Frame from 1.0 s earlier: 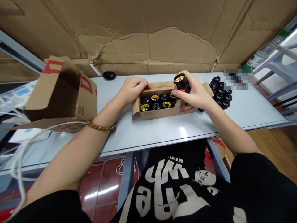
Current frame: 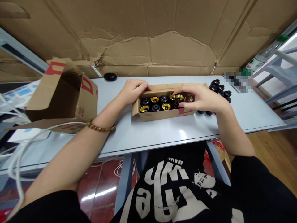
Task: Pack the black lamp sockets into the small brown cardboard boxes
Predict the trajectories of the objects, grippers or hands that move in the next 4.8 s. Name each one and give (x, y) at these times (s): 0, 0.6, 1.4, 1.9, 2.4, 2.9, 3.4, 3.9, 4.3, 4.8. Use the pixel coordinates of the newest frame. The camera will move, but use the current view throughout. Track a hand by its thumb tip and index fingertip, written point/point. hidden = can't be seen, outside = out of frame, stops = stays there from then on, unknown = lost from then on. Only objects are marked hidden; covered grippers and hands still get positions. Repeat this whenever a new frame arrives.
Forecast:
black lamp socket: (179, 100) (177, 104) (181, 102) (178, 102) (179, 103) (179, 94) (181, 97) (178, 104) (176, 105) (175, 106)
right hand: (180, 105)/(173, 99) (177, 102)/(177, 105) (187, 100)/(178, 101) (185, 98)/(174, 101) (177, 108)/(172, 102) (182, 103)/(173, 82) (180, 107)/(178, 91) (182, 111)/(177, 102) (181, 109)/(173, 104) (179, 104)/(175, 106)

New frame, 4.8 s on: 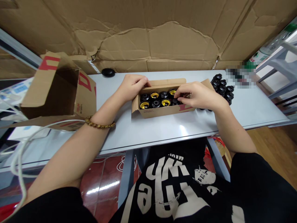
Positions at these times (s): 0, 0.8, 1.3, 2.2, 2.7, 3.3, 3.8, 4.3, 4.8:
black lamp socket: (204, 106) (204, 106) (204, 106) (204, 106) (205, 103) (227, 78) (181, 78) (190, 79) (189, 81)
right hand: (180, 100)/(176, 102) (184, 101)/(186, 108) (184, 104)/(180, 108) (209, 79)/(201, 80) (207, 107)/(202, 102) (227, 80)/(218, 76) (174, 87)/(177, 78) (180, 81)/(179, 77) (180, 89)/(178, 80)

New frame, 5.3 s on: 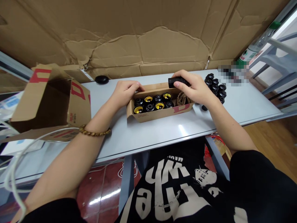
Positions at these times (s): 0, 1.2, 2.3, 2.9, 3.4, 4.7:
black lamp socket: (178, 82) (179, 83) (181, 85) (182, 84) (182, 83) (180, 88)
right hand: (173, 83)/(171, 81) (174, 88)/(172, 80) (177, 92)/(176, 85) (177, 88)/(176, 84) (179, 90)/(177, 81) (178, 94)/(174, 87)

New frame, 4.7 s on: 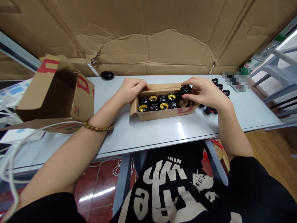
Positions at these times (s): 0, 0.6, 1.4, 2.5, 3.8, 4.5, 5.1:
black lamp socket: (186, 90) (182, 96) (180, 98) (180, 98) hidden hidden hidden
small brown cardboard box with red logo: (165, 104) (165, 104) (168, 103) (168, 101) (160, 104) (156, 84) (155, 74)
left hand: (145, 83)/(148, 92) (145, 83)/(148, 92) (144, 82)/(146, 88) (150, 97)/(140, 64) (156, 114)/(158, 100) (125, 76)/(126, 76) (113, 101)/(99, 91)
right hand: (183, 96)/(179, 89) (181, 101)/(178, 96) (185, 89)/(180, 90) (186, 96)/(188, 68) (175, 109)/(168, 100) (168, 82)/(157, 77) (164, 73)/(157, 69)

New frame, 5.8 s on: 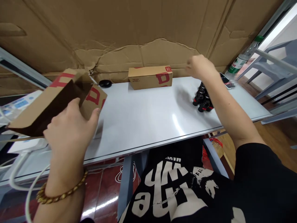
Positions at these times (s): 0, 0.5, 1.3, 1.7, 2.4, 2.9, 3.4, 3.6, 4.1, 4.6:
black lamp socket: (202, 81) (201, 80) (155, 89) (160, 88) (164, 91) (162, 89) (162, 93) stops
small brown cardboard box with red logo: (60, 107) (135, 104) (155, 100) (156, 96) (156, 103) (160, 105) stops
left hand: (106, 105)/(78, 99) (144, 112)/(144, 108) (145, 89)/(146, 76) (140, 88)/(141, 82) (142, 91)/(139, 95) (145, 90)/(147, 97) stops
right hand: (187, 69)/(188, 68) (199, 80)/(200, 78) (151, 96)/(156, 92) (157, 98)/(161, 91) (162, 99)/(161, 93) (157, 97)/(161, 92) (162, 99)/(160, 95) (162, 99)/(159, 94) stops

